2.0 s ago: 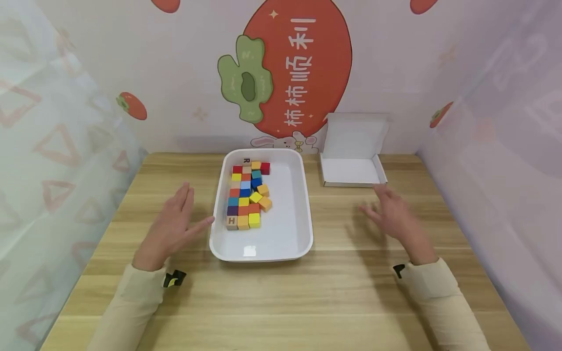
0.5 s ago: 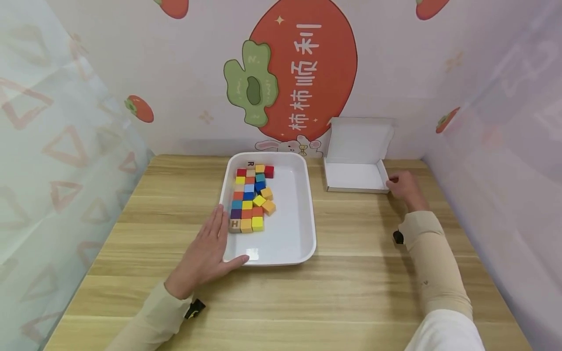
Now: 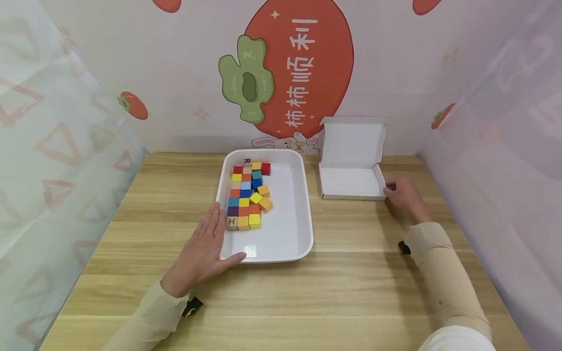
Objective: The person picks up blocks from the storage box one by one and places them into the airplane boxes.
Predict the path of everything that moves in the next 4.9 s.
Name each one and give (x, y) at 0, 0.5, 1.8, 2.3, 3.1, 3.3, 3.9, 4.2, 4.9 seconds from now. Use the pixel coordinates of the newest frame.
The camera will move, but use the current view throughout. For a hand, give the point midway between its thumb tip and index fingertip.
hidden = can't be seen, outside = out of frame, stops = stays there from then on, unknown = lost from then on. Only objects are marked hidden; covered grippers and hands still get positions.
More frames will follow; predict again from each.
white cardboard mailer box: (352, 165) (351, 174) (345, 183) stops
light orange cube block: (266, 204) (266, 204) (266, 204) (266, 204) (266, 204) (266, 203) (268, 200) (278, 194) (327, 185)
right hand: (386, 188) (387, 201) (369, 200) (308, 199) (266, 203) (263, 205) (264, 204) (276, 198) (326, 189)

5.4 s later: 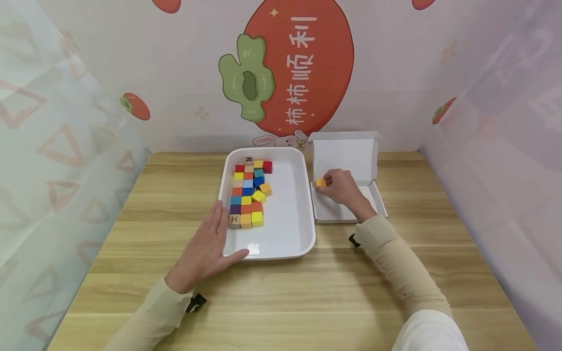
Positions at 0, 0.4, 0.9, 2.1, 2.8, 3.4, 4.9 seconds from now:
light orange cube block: (265, 189) (265, 189) (265, 189) (265, 189) (265, 188) (265, 184) (322, 196)
right hand: (320, 186) (318, 188) (318, 187) (268, 160) (266, 188) (267, 184) (327, 198)

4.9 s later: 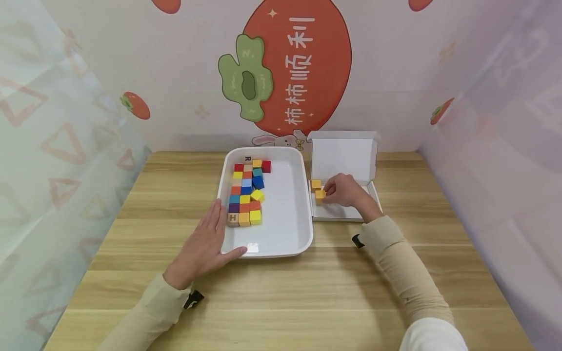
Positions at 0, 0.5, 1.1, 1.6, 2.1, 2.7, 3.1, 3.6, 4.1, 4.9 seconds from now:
dark blue cube block: (258, 181) (258, 181) (258, 181) (258, 181) (258, 181) (258, 181) (257, 180) (257, 180) (260, 180) (303, 178)
right hand: (325, 198) (321, 197) (320, 197) (309, 176) (269, 171) (258, 180) (255, 180) (256, 177) (259, 179) (303, 181)

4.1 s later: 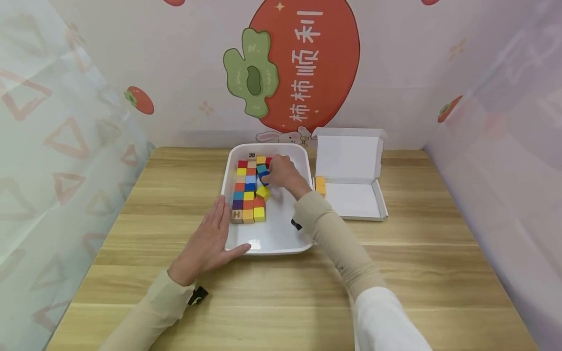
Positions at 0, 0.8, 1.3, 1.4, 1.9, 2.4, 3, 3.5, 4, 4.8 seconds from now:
dark blue cube block: (264, 177) (309, 175) (325, 188) (325, 191) (321, 199) stops
yellow cube block: (263, 193) (263, 193) (263, 193) (263, 193) (263, 193) (263, 193) (263, 193) (263, 193) (262, 192) (265, 181)
right hand: (263, 176) (308, 178) (327, 189) (327, 193) (322, 204) (322, 204) (312, 181) (269, 170) (261, 189) (265, 182)

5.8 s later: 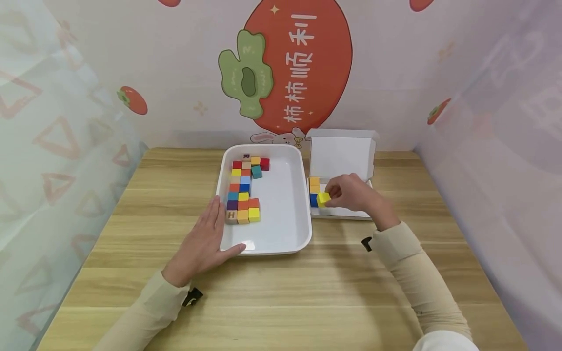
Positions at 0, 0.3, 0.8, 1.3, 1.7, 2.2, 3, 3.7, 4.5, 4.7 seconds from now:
yellow cube block: (323, 198) (321, 205) (317, 208) stops
red-orange cube block: (254, 203) (254, 203) (254, 203) (254, 203) (254, 203) (254, 203) (254, 203) (254, 202) (269, 181) (287, 179)
right hand: (326, 202) (323, 209) (321, 211) (320, 211) (319, 208) (299, 184) (255, 197) (255, 206) (270, 185) (289, 183)

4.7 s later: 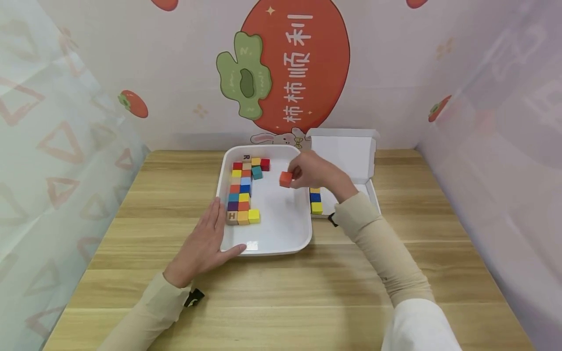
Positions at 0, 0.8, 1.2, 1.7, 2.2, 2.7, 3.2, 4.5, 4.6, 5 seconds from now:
red-orange cube block: (285, 179) (331, 184) (327, 182) stops
yellow cube block: (254, 215) (254, 215) (254, 215) (254, 215) (254, 215) (254, 215) (254, 215) (272, 196) (283, 193) (327, 189)
right hand: (288, 183) (333, 188) (329, 189) (326, 190) (325, 182) (286, 176) (252, 198) (274, 199) (285, 196) (328, 192)

